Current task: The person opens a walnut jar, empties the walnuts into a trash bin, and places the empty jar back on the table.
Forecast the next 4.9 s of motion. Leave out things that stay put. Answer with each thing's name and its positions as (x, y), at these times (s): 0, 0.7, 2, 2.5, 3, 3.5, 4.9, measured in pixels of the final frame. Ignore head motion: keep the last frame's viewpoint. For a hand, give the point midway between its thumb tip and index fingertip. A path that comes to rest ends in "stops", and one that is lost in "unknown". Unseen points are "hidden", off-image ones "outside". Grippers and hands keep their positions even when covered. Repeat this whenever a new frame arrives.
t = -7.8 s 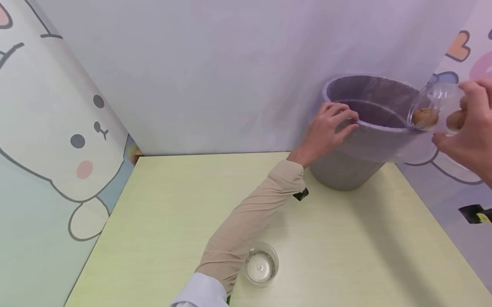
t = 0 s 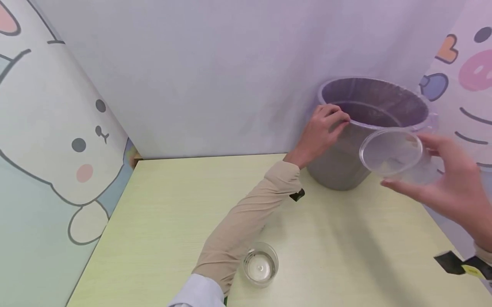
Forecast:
clear plastic jar: (397, 157) (357, 189) (330, 202) (319, 205) (308, 207) (298, 209) (285, 215)
right hand: (405, 165) (362, 196) (334, 209) (323, 211) (311, 210) (302, 211) (287, 211)

